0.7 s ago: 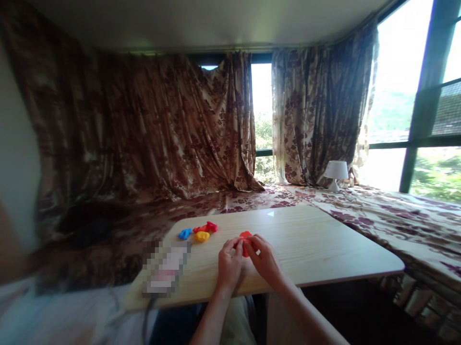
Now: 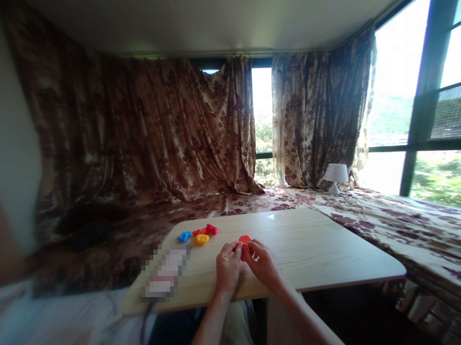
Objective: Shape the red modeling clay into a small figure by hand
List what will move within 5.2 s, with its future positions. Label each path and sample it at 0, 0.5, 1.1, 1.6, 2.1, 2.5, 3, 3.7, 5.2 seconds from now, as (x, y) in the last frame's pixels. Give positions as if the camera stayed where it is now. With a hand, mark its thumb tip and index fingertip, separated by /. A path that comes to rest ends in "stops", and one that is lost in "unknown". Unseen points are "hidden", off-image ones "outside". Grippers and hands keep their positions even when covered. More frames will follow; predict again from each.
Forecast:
left hand: (242, 245)/(244, 244) (245, 246)/(248, 250) (245, 246)/(247, 247) (240, 244)/(243, 244) (249, 255)/(255, 247) (246, 253)/(252, 247) (237, 249)/(238, 242) (232, 251)/(235, 247) (237, 261)/(242, 257)
right hand: (245, 248)/(242, 253) (250, 244)/(244, 244) (248, 245)/(244, 243) (250, 244)/(245, 237) (255, 238)/(249, 248) (254, 241)/(249, 246) (250, 244)/(247, 248) (250, 251)/(245, 255) (245, 248)/(243, 248)

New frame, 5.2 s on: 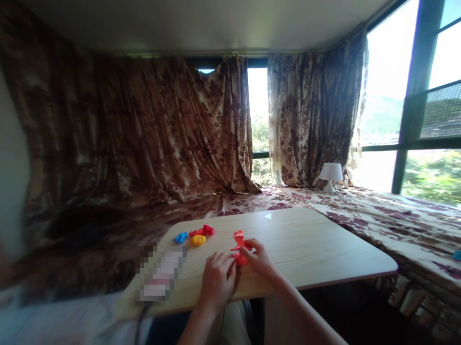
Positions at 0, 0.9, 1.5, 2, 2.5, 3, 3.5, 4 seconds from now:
left hand: (234, 261)/(239, 257) (244, 273)/(247, 263) (244, 275)/(246, 261) (230, 246)/(232, 244) (237, 257)/(241, 244) (235, 255)/(241, 247) stops
right hand: (242, 247)/(240, 247) (242, 245)/(239, 248) (244, 246)/(240, 249) (243, 246)/(239, 250) (243, 247)/(238, 245) (247, 249)/(244, 246) (244, 256)/(238, 252) (244, 250)/(239, 253)

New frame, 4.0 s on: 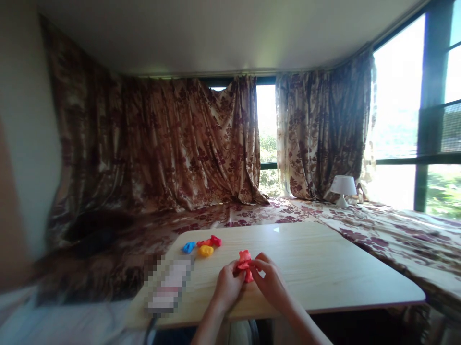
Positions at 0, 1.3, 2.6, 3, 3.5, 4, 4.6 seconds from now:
bright orange-red piece of modeling clay: (245, 265) (248, 267) (241, 258) (244, 261) (243, 262) (244, 261) (239, 258)
left hand: (247, 271)/(250, 264) (247, 276)/(239, 254) (245, 272)/(248, 261) (249, 277)/(252, 264) (249, 277)/(251, 263) (249, 278)/(252, 265) (245, 279)/(246, 261)
right hand: (253, 266)/(247, 269) (252, 262)/(249, 266) (253, 258)/(251, 275) (254, 262)/(253, 275) (254, 261)/(253, 274) (257, 256)/(255, 273) (252, 262)/(250, 273)

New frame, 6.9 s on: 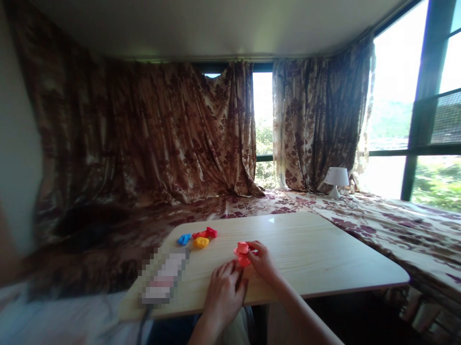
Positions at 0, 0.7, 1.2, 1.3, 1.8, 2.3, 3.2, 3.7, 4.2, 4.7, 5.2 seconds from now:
bright orange-red piece of modeling clay: (242, 254) (242, 253) (242, 252) (244, 251) (244, 251) (245, 248) (245, 250) (245, 252) (244, 244) (241, 249) (244, 249)
left hand: (245, 277)/(248, 266) (242, 278)/(243, 268) (242, 276)/(245, 262) (245, 275)/(248, 261) (250, 275)/(252, 265) (250, 275)/(253, 261) (249, 275)/(253, 265) (231, 250)/(235, 249) (230, 244)/(231, 243) (238, 248)/(233, 244) (233, 246)/(234, 242)
right hand: (245, 247)/(240, 245) (244, 247)/(241, 250) (244, 247)/(240, 248) (244, 248)/(240, 248) (247, 249)/(242, 246) (246, 245)/(244, 250) (250, 249)/(246, 252) (250, 244)/(246, 248) (248, 241)/(244, 246) (244, 247)/(243, 253) (246, 246)/(245, 253)

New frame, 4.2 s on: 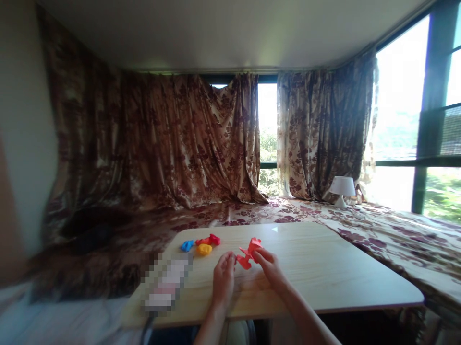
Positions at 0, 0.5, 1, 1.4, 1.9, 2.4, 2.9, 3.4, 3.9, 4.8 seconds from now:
bright orange-red piece of modeling clay: (249, 254) (245, 259) (249, 259) (246, 263) (250, 258) (236, 252) (240, 256) (241, 257) (240, 255) (247, 266)
left hand: (234, 254)/(235, 252) (242, 258)/(237, 253) (237, 256)/(238, 251) (244, 257)/(244, 261) (236, 256)/(239, 256) (239, 254)/(242, 252) (242, 257)/(246, 255) (243, 257)/(247, 256) (243, 256)/(246, 254) (241, 282)/(247, 274)
right hand: (252, 251)/(248, 256) (248, 257)/(247, 264) (251, 256)/(250, 264) (248, 262)/(246, 268) (251, 254)/(250, 263) (252, 255)/(249, 251) (247, 261)/(246, 260) (247, 262)/(245, 262) (248, 261)/(244, 260) (245, 264)/(244, 268)

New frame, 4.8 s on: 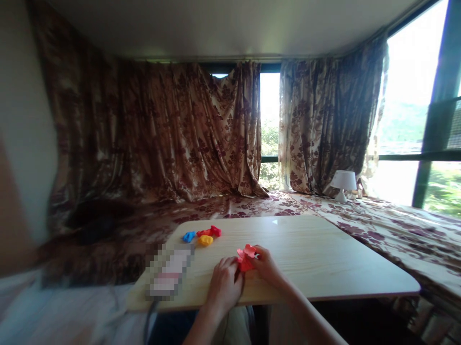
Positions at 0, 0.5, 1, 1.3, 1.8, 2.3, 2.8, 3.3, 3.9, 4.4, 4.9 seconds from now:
bright orange-red piece of modeling clay: (247, 258) (242, 261) (243, 259) (244, 257) (243, 257) (244, 257) (243, 255) (245, 240) (240, 246) (238, 247) (231, 246)
left hand: (242, 272)/(247, 265) (245, 277)/(249, 271) (245, 278)/(248, 272) (245, 278)/(248, 271) (229, 259)/(234, 254) (231, 259)/(230, 242) (234, 267)/(237, 267) (240, 249)/(237, 244) (243, 251)/(239, 250) (243, 251)/(242, 253) (232, 249)/(234, 246)
right hand: (246, 255)/(244, 260) (243, 257)/(242, 262) (242, 257)/(250, 262) (242, 255)/(250, 262) (249, 253)/(248, 258) (261, 250)/(256, 244) (250, 251)/(246, 257) (247, 237)/(245, 245) (245, 242)/(242, 249) (244, 242)/(242, 249) (248, 250)/(243, 243)

